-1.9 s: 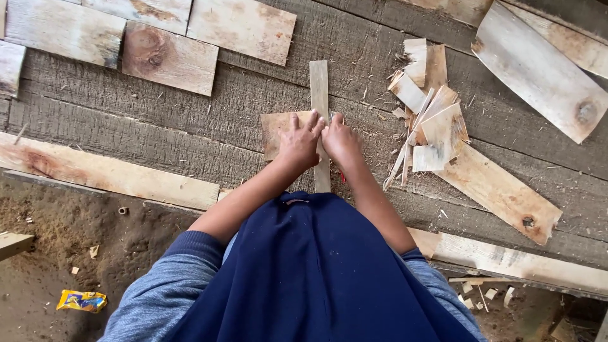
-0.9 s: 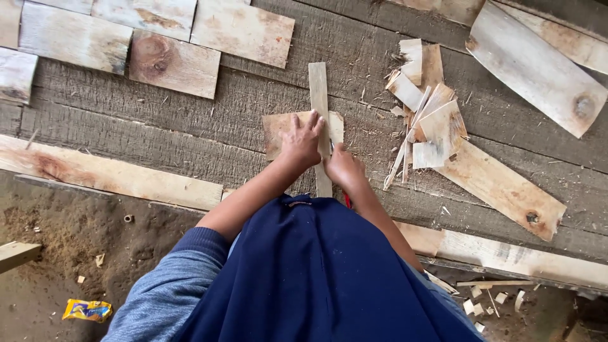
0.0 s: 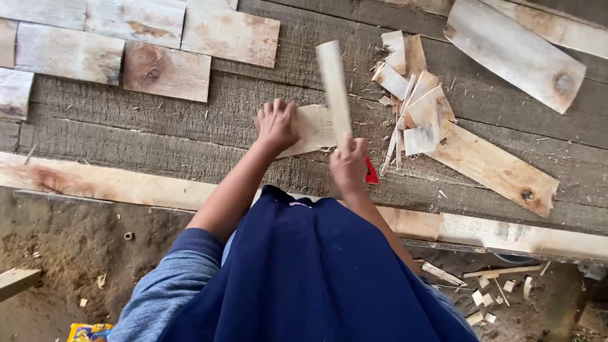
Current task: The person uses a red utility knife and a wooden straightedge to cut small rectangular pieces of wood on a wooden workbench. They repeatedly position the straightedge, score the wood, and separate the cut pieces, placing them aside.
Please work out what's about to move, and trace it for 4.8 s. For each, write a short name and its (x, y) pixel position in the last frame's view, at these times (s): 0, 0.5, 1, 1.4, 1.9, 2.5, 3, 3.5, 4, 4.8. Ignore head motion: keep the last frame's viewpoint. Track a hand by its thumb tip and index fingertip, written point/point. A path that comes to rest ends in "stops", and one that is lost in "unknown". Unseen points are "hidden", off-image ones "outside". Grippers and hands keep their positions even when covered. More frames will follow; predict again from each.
red utility knife: (370, 171) (370, 171) (370, 171) (370, 171) (354, 162) (297, 145) (294, 136) (300, 165) (315, 175) (292, 169)
wooden straightedge: (337, 105) (368, 110) stops
rectangular tan wood veneer piece: (302, 130) (300, 149) (293, 167) (266, 166) (262, 158) (268, 143) (265, 142) (267, 142) (266, 144) (258, 144)
left hand: (289, 132)/(292, 111) (306, 132)/(303, 130) (308, 148)/(299, 143) (287, 147)/(273, 148) (269, 137)/(269, 138) (286, 156)/(279, 124) (287, 158)/(282, 126) (287, 158)/(281, 126) (288, 167)/(281, 128) (288, 156)/(278, 128)
right hand: (341, 152)/(347, 134) (327, 131)/(324, 145) (324, 139)/(316, 141) (288, 143)/(306, 145) (345, 155)/(353, 145) (301, 157)/(303, 134) (302, 149)/(302, 125) (306, 172)/(307, 150) (321, 182)/(323, 158) (297, 175)/(295, 149)

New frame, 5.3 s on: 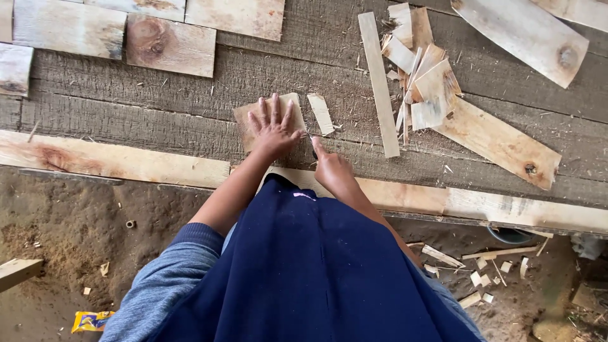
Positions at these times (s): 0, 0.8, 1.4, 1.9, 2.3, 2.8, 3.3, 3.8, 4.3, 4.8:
red utility knife: (313, 150) (305, 111) (308, 125) (323, 123) (311, 114) (219, 100) (93, 88) (67, 77) (78, 76) (187, 83)
rectangular tan wood veneer piece: (271, 122) (271, 122) (271, 122) (271, 125) (282, 113) (194, 93) (82, 90) (60, 78) (67, 78) (168, 80)
left hand: (303, 131)/(291, 102) (301, 133)/(292, 103) (301, 134)/(292, 104) (292, 120)/(288, 100) (277, 116)/(276, 89) (176, 119)/(162, 93) (27, 114)/(10, 82) (17, 102)/(12, 66) (29, 93)/(10, 58) (131, 76)/(125, 56)
right hand: (319, 164)/(316, 140) (310, 127)/(305, 100) (314, 138)/(309, 115) (319, 132)/(324, 124) (300, 120)/(304, 121) (220, 104)/(226, 100) (114, 98)/(122, 93) (92, 88)/(103, 83) (102, 88)/(111, 82) (195, 93)/(204, 87)

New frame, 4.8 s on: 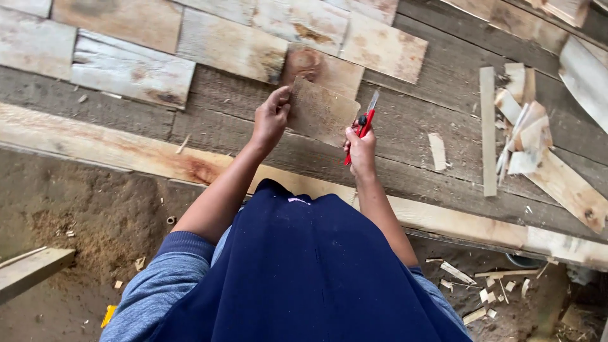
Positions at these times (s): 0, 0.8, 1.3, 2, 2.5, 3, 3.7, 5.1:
red utility knife: (363, 125) (464, 105) (482, 41) (454, 127) (481, 146) (478, 142) (487, 148) (438, 159)
wooden straightedge: (488, 131) (488, 131) (488, 131) (488, 131) (488, 131) (488, 131) (489, 123) (441, 133)
rectangular tan wood veneer piece: (323, 113) (421, 90) (438, 28) (421, 91) (416, 135) (414, 131) (434, 130) (437, 126)
left hand: (287, 105)/(288, 87) (366, 115)/(377, 98) (387, 41)/(399, 14) (403, 75)/(403, 60) (412, 128)/(429, 110) (411, 163)/(424, 139) (427, 159)/(432, 134) (439, 149)/(450, 121)
right hand: (347, 128)/(353, 123) (450, 104)/(454, 102) (466, 41)/(469, 39) (439, 127)/(440, 131) (466, 144)/(476, 147) (473, 151)/(481, 144) (480, 157)/(495, 148) (430, 167)/(447, 150)

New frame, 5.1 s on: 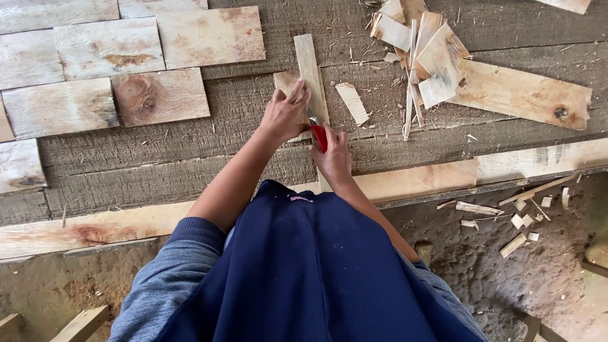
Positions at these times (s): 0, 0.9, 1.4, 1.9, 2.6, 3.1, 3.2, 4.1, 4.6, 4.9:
red utility knife: (319, 137) (320, 137) (353, 122) (342, 109) (322, 89) (320, 84) (321, 88) (326, 122) (333, 141) (334, 140)
right hand: (314, 149)/(325, 124) (312, 150)/(324, 124) (341, 125)/(351, 116) (327, 115)/(340, 109) (320, 101)/(325, 72) (322, 99)/(319, 71) (322, 100)/(319, 72) (336, 133)/(328, 105) (334, 151)/(331, 127) (336, 146)/(335, 125)

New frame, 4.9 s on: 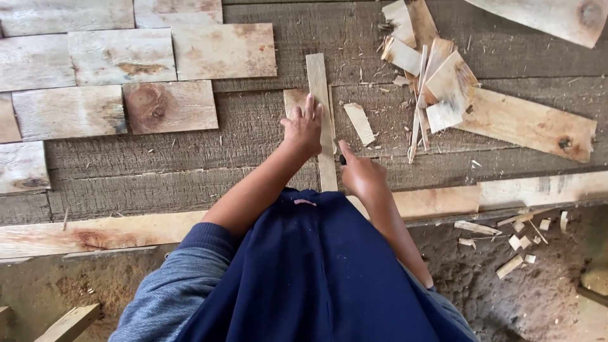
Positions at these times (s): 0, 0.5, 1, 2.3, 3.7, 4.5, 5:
red utility knife: (342, 159) (339, 125) (334, 114) (334, 149) (378, 138) (374, 141) (328, 34)
wooden straightedge: (323, 123) (324, 122) (324, 120) (325, 122) (376, 104) (381, 99) (381, 99)
rectangular tan wood veneer piece: (303, 119) (303, 119) (304, 118) (303, 118) (312, 122) (317, 99) (277, 13)
left hand: (313, 150)/(318, 108) (313, 149)/(319, 107) (313, 150)/(319, 107) (314, 149)/(318, 107) (313, 134)/(306, 94) (282, 91)/(277, 85) (221, 22)/(216, 11)
right hand: (343, 165)/(343, 144) (336, 135)/(344, 110) (330, 128)/(336, 101) (338, 159)/(338, 134) (347, 153)/(362, 137) (361, 123)/(373, 117) (310, 23)/(321, 11)

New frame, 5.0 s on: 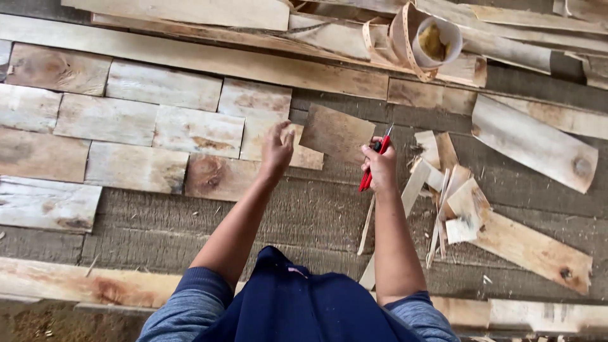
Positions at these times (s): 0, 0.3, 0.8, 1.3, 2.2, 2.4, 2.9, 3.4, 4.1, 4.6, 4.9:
red utility knife: (376, 158) (365, 129) (355, 118) (352, 114) (350, 106) stops
rectangular tan wood veneer piece: (337, 133) (326, 115) (320, 107) stops
left hand: (293, 133)/(291, 124) (279, 117)/(282, 101) (285, 104)/(285, 101) (290, 110)/(288, 91) (287, 111)/(287, 84) (288, 111)/(285, 88) (285, 110)/(282, 82) (286, 112)/(281, 84) (287, 112)/(289, 93) stops
right hand: (363, 147)/(373, 139) (352, 120)/(359, 113) (345, 111)/(351, 104) (341, 114)/(349, 107) (338, 113)/(349, 98) (339, 115)/(351, 99) (340, 116)/(348, 95) (338, 116)/(345, 94) (338, 117)/(349, 99) stops

